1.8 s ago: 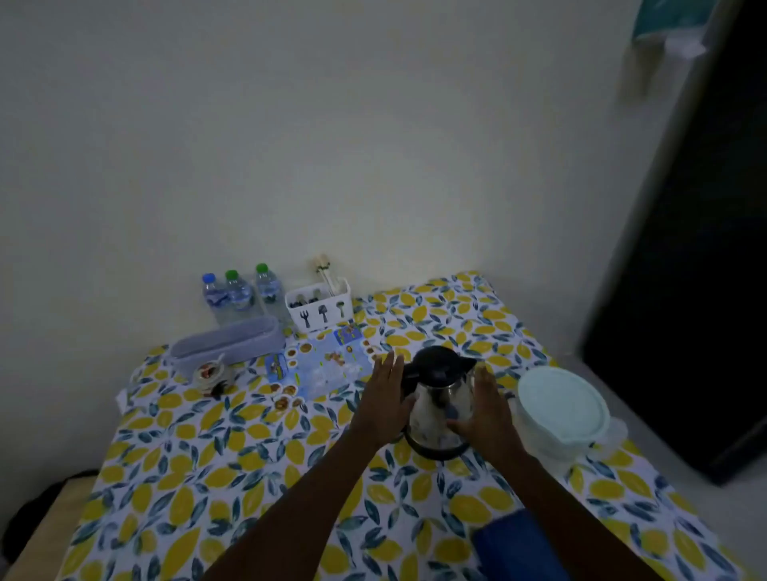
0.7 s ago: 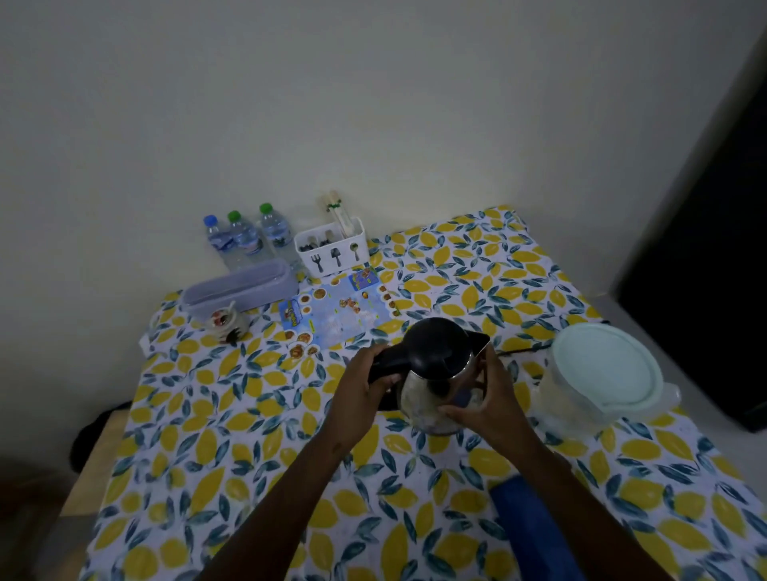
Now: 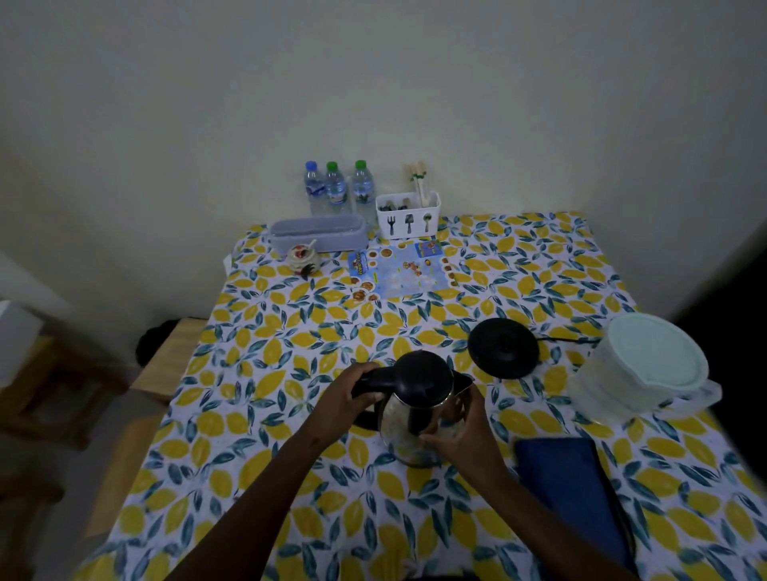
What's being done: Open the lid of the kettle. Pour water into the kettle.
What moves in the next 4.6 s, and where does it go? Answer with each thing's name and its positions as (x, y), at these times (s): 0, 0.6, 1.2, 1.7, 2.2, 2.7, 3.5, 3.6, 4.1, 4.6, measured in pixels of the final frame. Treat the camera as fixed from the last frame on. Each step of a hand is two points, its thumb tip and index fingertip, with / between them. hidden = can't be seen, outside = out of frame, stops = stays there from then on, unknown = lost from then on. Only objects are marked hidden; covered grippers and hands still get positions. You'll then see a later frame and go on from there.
left hand: (386, 390)/(386, 372) (421, 390)/(408, 359) (428, 381)/(418, 352) (365, 371)/(370, 346) (323, 375)/(336, 368) (405, 368)/(400, 336) (655, 394)/(655, 357) (672, 397)/(668, 355) (670, 396)/(665, 349) (671, 394)/(666, 341)
right hand: (417, 439)/(455, 380) (432, 439)/(466, 378) (444, 430)/(460, 382) (436, 442)/(458, 383) (436, 445)/(456, 383) (475, 446)/(497, 398) (706, 424)/(730, 409) (728, 404)/(738, 392) (702, 366)/(690, 405) (687, 376)/(694, 404)

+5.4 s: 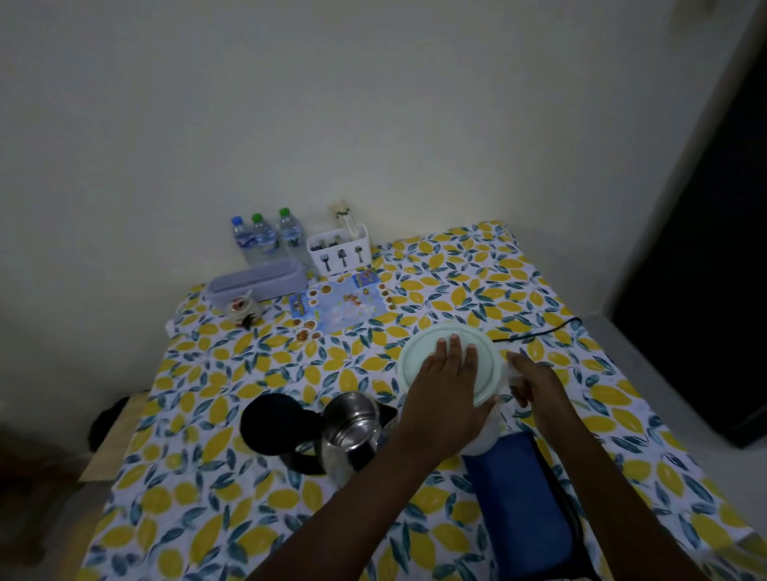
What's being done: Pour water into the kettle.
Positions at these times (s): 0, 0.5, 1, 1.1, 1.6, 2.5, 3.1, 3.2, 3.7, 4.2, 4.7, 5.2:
clear plastic pitcher with mint lid: (455, 385) (431, 389) (416, 387) (417, 385) (414, 383) (409, 381) (408, 380) (408, 380) (425, 387) (505, 371) (548, 350) (559, 354)
left hand: (494, 394)/(467, 342) (450, 382)/(423, 342) (421, 382)/(397, 347) (421, 377)/(395, 347) (416, 374)/(390, 346) (406, 374)/(379, 346) (406, 374)/(379, 345) (411, 373)/(385, 343) (454, 383)/(432, 349) (554, 397)/(534, 365) (581, 363)/(575, 333) (597, 376)/(589, 344)
right hand: (506, 357)/(511, 376) (455, 332)/(484, 367) (426, 329)/(450, 359) (423, 327)/(448, 352) (414, 325)/(443, 348) (403, 325)/(433, 344) (405, 323)/(435, 344) (411, 322)/(441, 347) (464, 339)/(482, 371) (555, 346)/(561, 372) (601, 341)/(607, 367) (613, 347)/(602, 365)

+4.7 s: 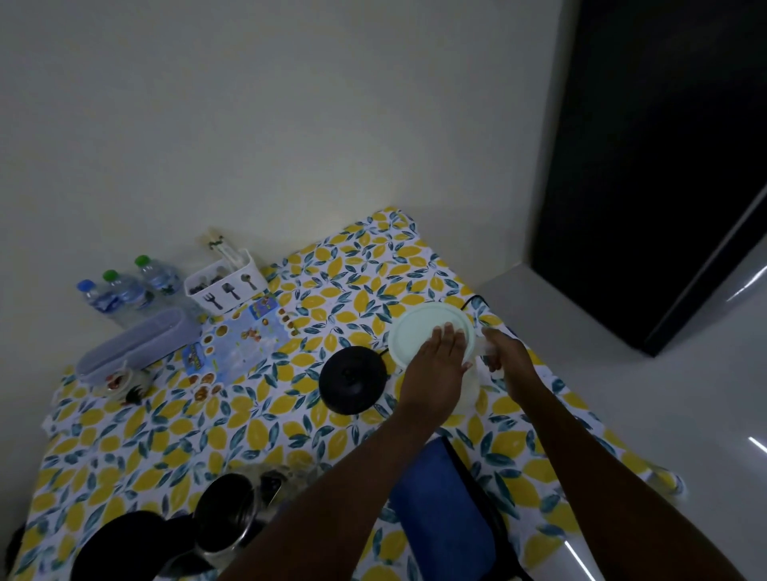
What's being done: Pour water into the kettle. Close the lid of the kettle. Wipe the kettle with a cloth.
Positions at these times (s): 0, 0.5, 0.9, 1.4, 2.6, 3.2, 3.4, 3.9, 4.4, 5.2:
steel electric kettle with black lid and handle: (242, 513) (242, 513) (242, 513) (242, 513) (251, 535) (259, 528) (263, 528) (260, 532) (246, 531) (246, 531)
left hand: (464, 363)/(455, 331) (481, 374)/(470, 340) (424, 397)/(415, 362) (288, 490)/(274, 450) (215, 528)/(200, 471) (239, 503)/(225, 460) (238, 496)/(225, 460) (241, 496)/(230, 461) (329, 497)/(336, 467) (370, 519)/(373, 494)
right hand: (484, 329)/(493, 356) (496, 333)/(491, 353) (473, 383)/(488, 343) (331, 509)/(348, 431) (263, 572)/(281, 482) (263, 575)/(288, 478) outside/(289, 479) (271, 574)/(292, 480) (372, 542)/(390, 471) (426, 521)/(421, 485)

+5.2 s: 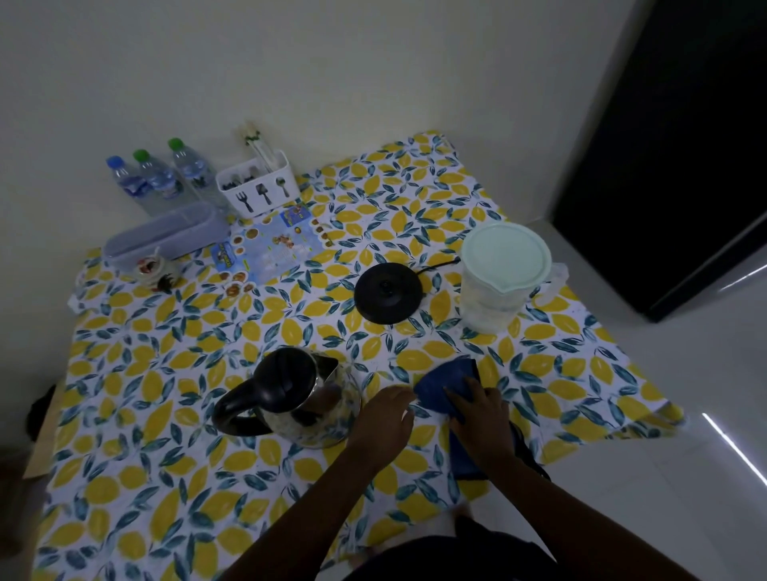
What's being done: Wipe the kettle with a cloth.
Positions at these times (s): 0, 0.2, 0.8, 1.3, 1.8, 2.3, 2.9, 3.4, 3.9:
blue cloth with black trim: (465, 410) (463, 412) (372, 394) (329, 382) (312, 360) (329, 400) (295, 431) (266, 443) (276, 461)
left hand: (412, 407)/(413, 388) (405, 399)/(408, 381) (301, 367)/(294, 342) (307, 380)/(285, 342) (310, 378)/(286, 343) (301, 371)/(284, 340) (298, 367)/(295, 339) (292, 373)/(293, 339) (290, 371)/(293, 338)
right hand: (455, 419)/(452, 390) (456, 411)/(452, 385) (377, 367)/(371, 341) (314, 339)/(305, 348) (286, 332)/(292, 344) (348, 369)/(331, 368) (269, 445)/(341, 382) (248, 432)/(329, 401) (248, 448)/(333, 428)

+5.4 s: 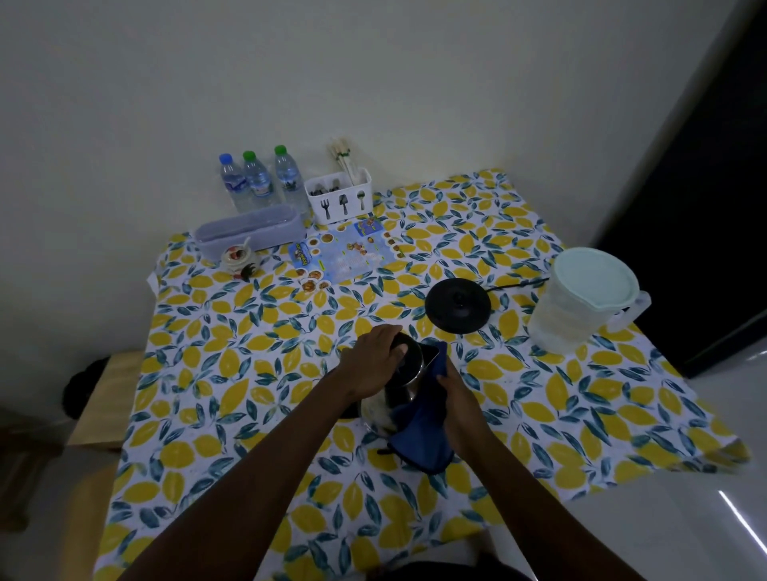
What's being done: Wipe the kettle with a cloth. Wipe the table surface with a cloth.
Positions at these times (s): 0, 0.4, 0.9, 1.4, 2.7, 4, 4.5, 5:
steel electric kettle with black lid and handle: (395, 388) (398, 387) (400, 384) (396, 384) (326, 360) stops
blue cloth with black trim: (425, 416) (441, 394) (444, 369) (444, 390) (431, 380) (397, 410) (424, 424) (421, 433)
left hand: (402, 345)/(398, 326) (401, 346)/(397, 326) (400, 345)/(387, 324) (383, 338)/(372, 323) (294, 366)/(283, 360) (340, 522)/(286, 481) (339, 525)/(286, 483) (356, 528)/(308, 474)
right hand: (438, 378)/(431, 365) (438, 357)/(424, 354) (416, 331)/(403, 341) (436, 360)/(421, 350) (410, 405)/(417, 373) (390, 446)/(385, 418) (434, 454)/(425, 428) (421, 485)/(407, 451)

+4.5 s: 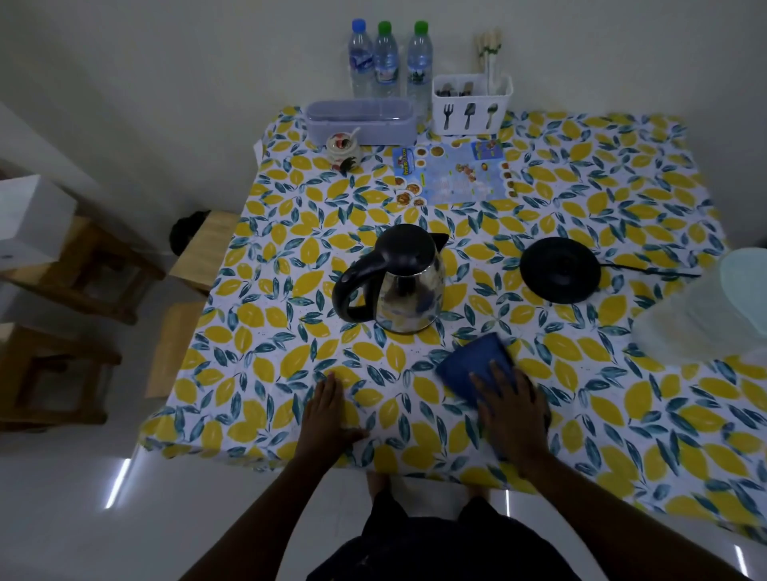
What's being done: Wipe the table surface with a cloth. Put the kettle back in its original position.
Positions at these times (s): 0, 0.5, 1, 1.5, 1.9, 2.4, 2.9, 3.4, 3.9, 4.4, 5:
steel electric kettle with black lid and handle: (405, 279) (405, 279) (405, 279) (405, 279) (405, 279) (405, 279) (405, 279) (405, 279) (405, 279) (406, 284) (454, 276)
blue cloth with black trim: (487, 379) (480, 385) (541, 406) (523, 402) (502, 369) (537, 408) (662, 416) (681, 430) (652, 417) stops
left hand: (371, 428)/(335, 375) (385, 437)/(356, 375) (430, 422)/(406, 379) (445, 420)/(423, 376) (432, 426)/(418, 381) (457, 424)/(451, 382) (552, 425)/(551, 380) (573, 421)/(568, 377) (467, 363)/(455, 322) (383, 284)/(361, 261) (434, 266)/(417, 260)
right hand: (480, 406)/(477, 379) (457, 428)/(454, 393) (534, 435)/(522, 404) (499, 441)/(490, 409) (483, 391)/(479, 360) (522, 444)/(518, 411) (619, 441)/(631, 410) (613, 428)/(623, 404) (493, 372)/(511, 327) (413, 306)/(453, 244) (447, 300)/(506, 245)

